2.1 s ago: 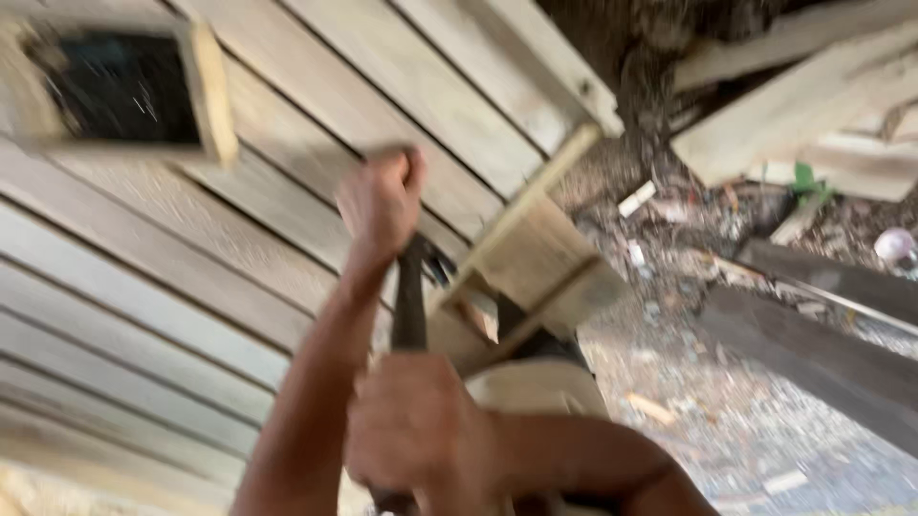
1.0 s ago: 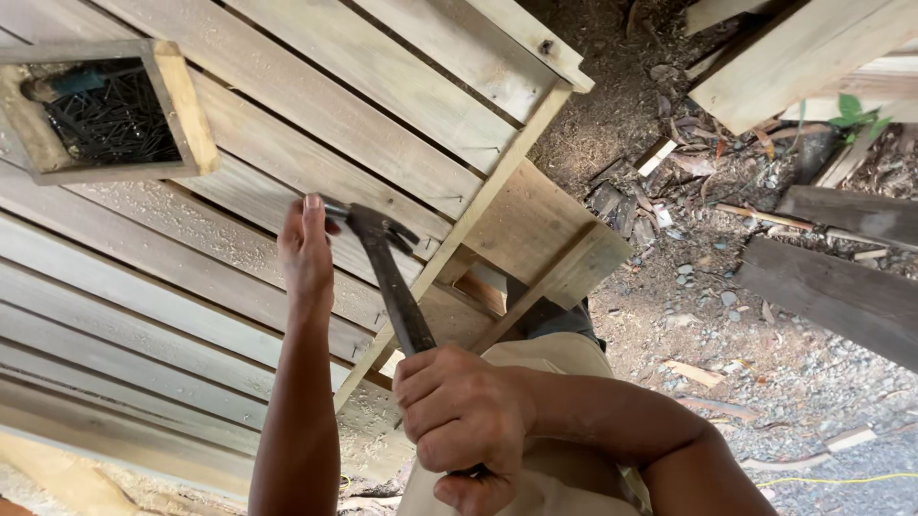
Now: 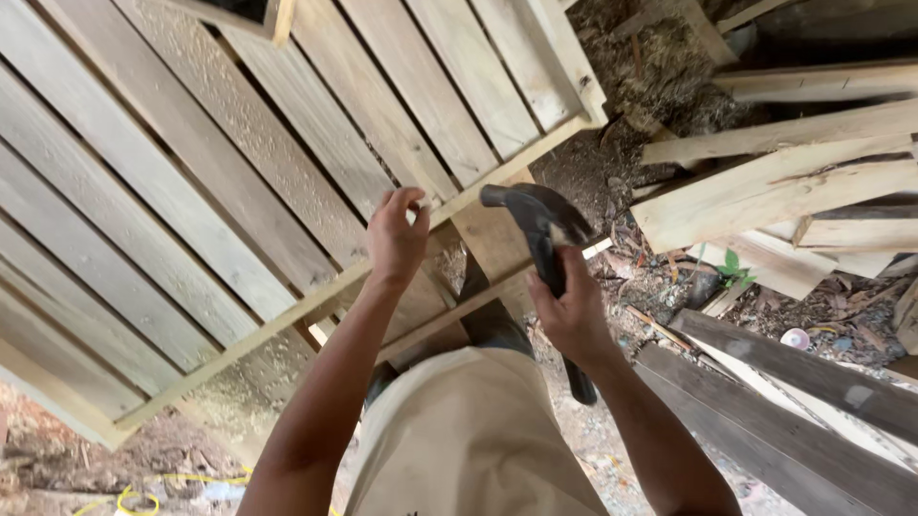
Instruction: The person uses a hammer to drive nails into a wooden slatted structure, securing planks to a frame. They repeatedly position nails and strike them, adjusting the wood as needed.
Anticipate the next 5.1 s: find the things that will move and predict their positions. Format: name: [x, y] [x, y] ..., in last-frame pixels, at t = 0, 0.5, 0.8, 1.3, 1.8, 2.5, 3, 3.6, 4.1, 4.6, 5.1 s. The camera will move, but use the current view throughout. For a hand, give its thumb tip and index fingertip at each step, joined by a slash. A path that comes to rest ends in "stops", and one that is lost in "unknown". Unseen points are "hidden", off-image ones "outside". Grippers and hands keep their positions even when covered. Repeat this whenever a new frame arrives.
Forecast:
black claw hammer: [551, 272] [492, 248] [541, 278] [452, 234] [445, 226] [434, 228] [423, 201] [439, 232] [518, 209] [494, 199] [495, 178]
left hand: [424, 204]/[420, 193] [429, 195]/[429, 197] [417, 177]/[419, 175] [427, 91]/[414, 107] [442, 96]/[430, 109] [456, 70]/[448, 81] [466, 59]/[455, 72] [384, 69]/[368, 106] [486, 61]/[463, 89] [500, 57]/[488, 86] [508, 51]/[490, 80]
right hand: [530, 280]/[542, 262] [481, 257]/[491, 240] [529, 259]/[526, 258] [457, 202]/[422, 187] [461, 190]/[444, 182] [447, 173]/[446, 185] [432, 150]/[438, 167] [454, 210]/[428, 204] [550, 194]/[511, 183] [531, 147]/[520, 157] [523, 117]/[527, 138]

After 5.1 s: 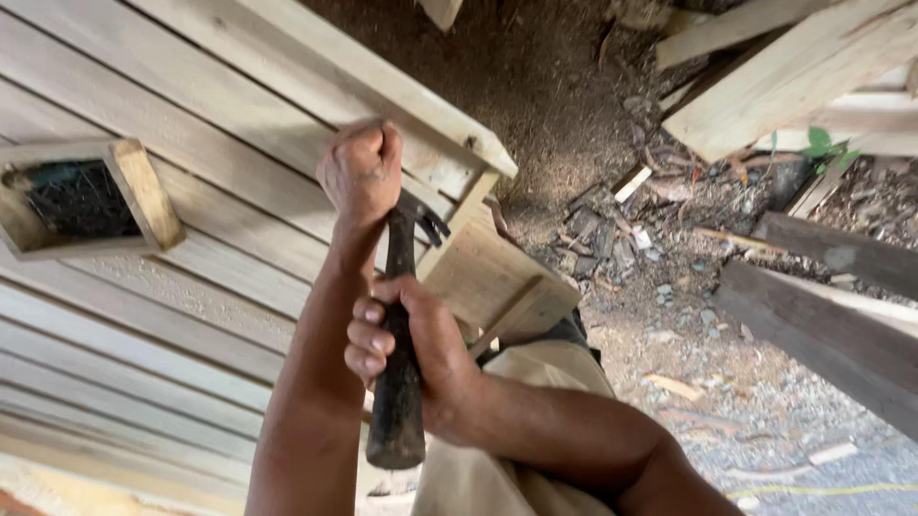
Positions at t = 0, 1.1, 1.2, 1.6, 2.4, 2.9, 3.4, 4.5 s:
black claw hammer: [399, 308] [379, 298] [399, 298] [451, 313] [601, 284] [553, 282] [557, 291] [537, 338]
left hand: [387, 123]/[383, 162] [389, 115]/[375, 163] [382, 131]/[366, 179] [382, 199]/[364, 227] [419, 228]/[432, 169] [438, 240]/[453, 186] [401, 220]/[417, 170] [419, 228]/[412, 181]
right hand: [370, 289]/[380, 313] [368, 292]/[373, 301] [385, 300]/[390, 303] [443, 337]/[441, 313] [588, 269]/[589, 271] [542, 267]/[543, 268] [545, 277]/[548, 277] [522, 338]/[499, 308]

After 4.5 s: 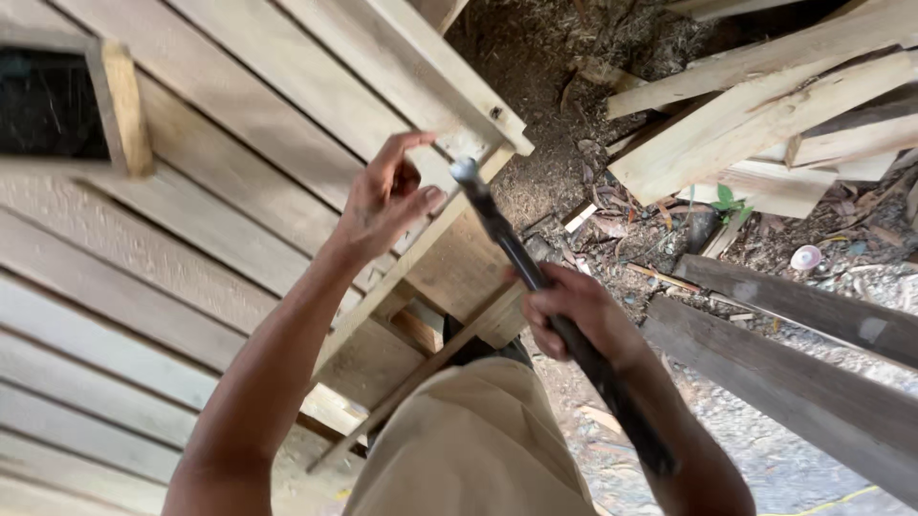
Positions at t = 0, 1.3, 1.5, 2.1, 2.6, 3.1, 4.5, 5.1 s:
black claw hammer: [552, 304] [482, 217] [480, 205] [466, 183] [489, 166] [553, 155] [564, 255] [561, 300]
thin steel nail: hidden hidden hidden hidden hidden [436, 195] [395, 197] [434, 196]
left hand: [437, 191]/[432, 146] [423, 114]/[403, 118] [424, 113]/[401, 117] [417, 113]/[395, 111] [358, 96]/[354, 101] [439, 199]/[443, 192] [404, 195]/[408, 194] [432, 186]/[441, 183]
right hand: [541, 301]/[511, 276] [509, 340]/[493, 266] [528, 251]/[520, 292] [448, 202]/[434, 242] [628, 111]/[608, 155] [844, 94]/[781, 140] [538, 274]/[535, 268] [541, 310]/[541, 313]

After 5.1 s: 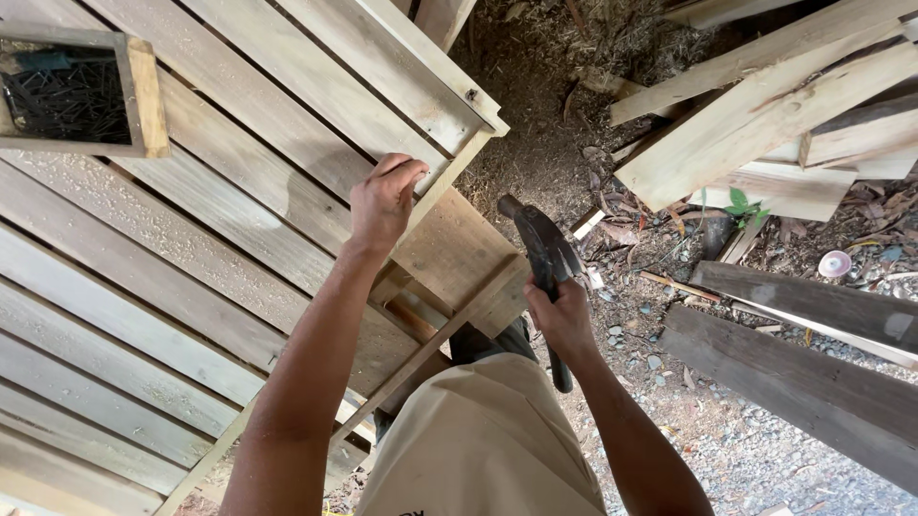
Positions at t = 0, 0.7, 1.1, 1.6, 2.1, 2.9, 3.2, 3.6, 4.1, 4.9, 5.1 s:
black claw hammer: [548, 280] [487, 229] [484, 225] [481, 231] [556, 255] [559, 292] [559, 286] [560, 283] [557, 286] stops
left hand: [419, 170]/[427, 166] [425, 169]/[427, 165] [430, 165]/[429, 167] [427, 164]/[432, 165] [399, 173]/[419, 140] [408, 192]/[420, 133] [406, 195]/[422, 131] [405, 192]/[417, 134] stops
right hand: [528, 290]/[528, 293] [475, 242]/[484, 231] [475, 237]/[486, 234] [479, 237]/[491, 226] [541, 258]/[547, 251] [543, 289]/[551, 306] [542, 286]/[548, 302] stops

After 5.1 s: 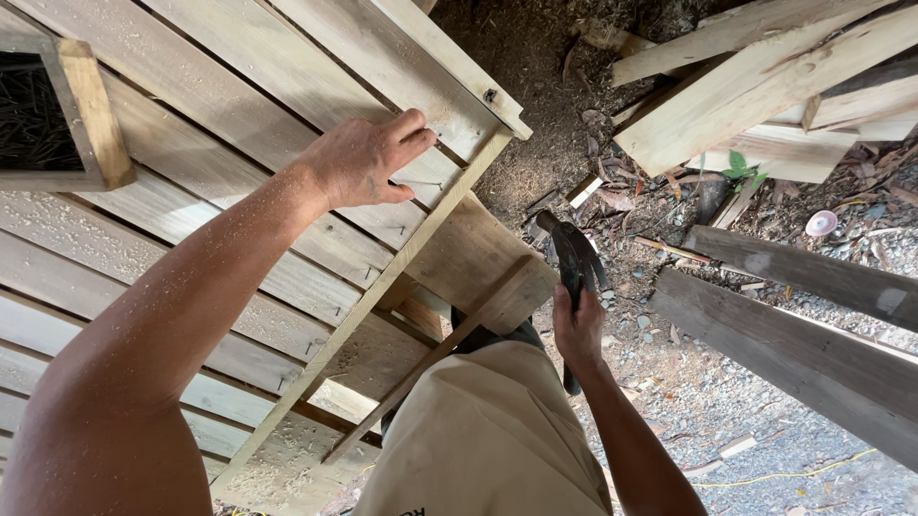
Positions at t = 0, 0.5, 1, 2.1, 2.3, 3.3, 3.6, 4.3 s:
black claw hammer: [575, 287] [575, 284] [567, 281] [566, 278] [560, 274] [558, 263] [561, 270] [553, 277]
right hand: [558, 287]/[559, 293] [558, 285]/[557, 295] [551, 280]/[554, 292] [551, 282]/[549, 288] [543, 283]/[540, 299] [541, 278]/[548, 255] [543, 281]/[555, 256] [533, 291]/[540, 271]

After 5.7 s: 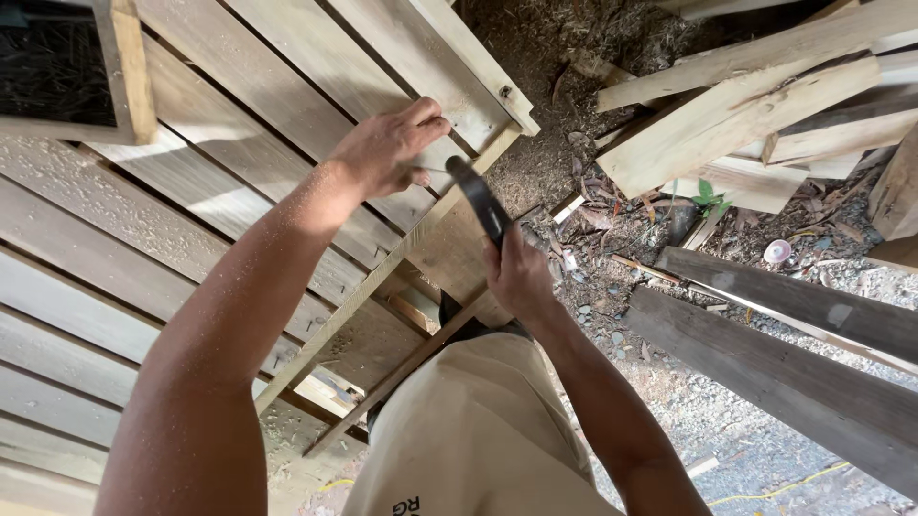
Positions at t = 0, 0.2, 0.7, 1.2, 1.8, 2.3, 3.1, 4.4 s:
black claw hammer: [492, 222] [523, 239] [503, 242] [560, 309] [580, 339] [556, 272] [619, 285] [546, 299]
left hand: [443, 172]/[456, 116] [439, 181]/[464, 119] [428, 183]/[448, 119] [415, 175]/[423, 126] [363, 222]/[369, 215] [384, 243]/[389, 230] [386, 185]/[420, 162] [409, 205]/[406, 205]
right hand: [485, 235]/[494, 224] [509, 260]/[511, 247] [495, 258]/[497, 242] [558, 288]/[562, 255] [532, 333]/[547, 297] [534, 247]/[536, 263] [631, 249]/[603, 268] [534, 290]/[539, 285]

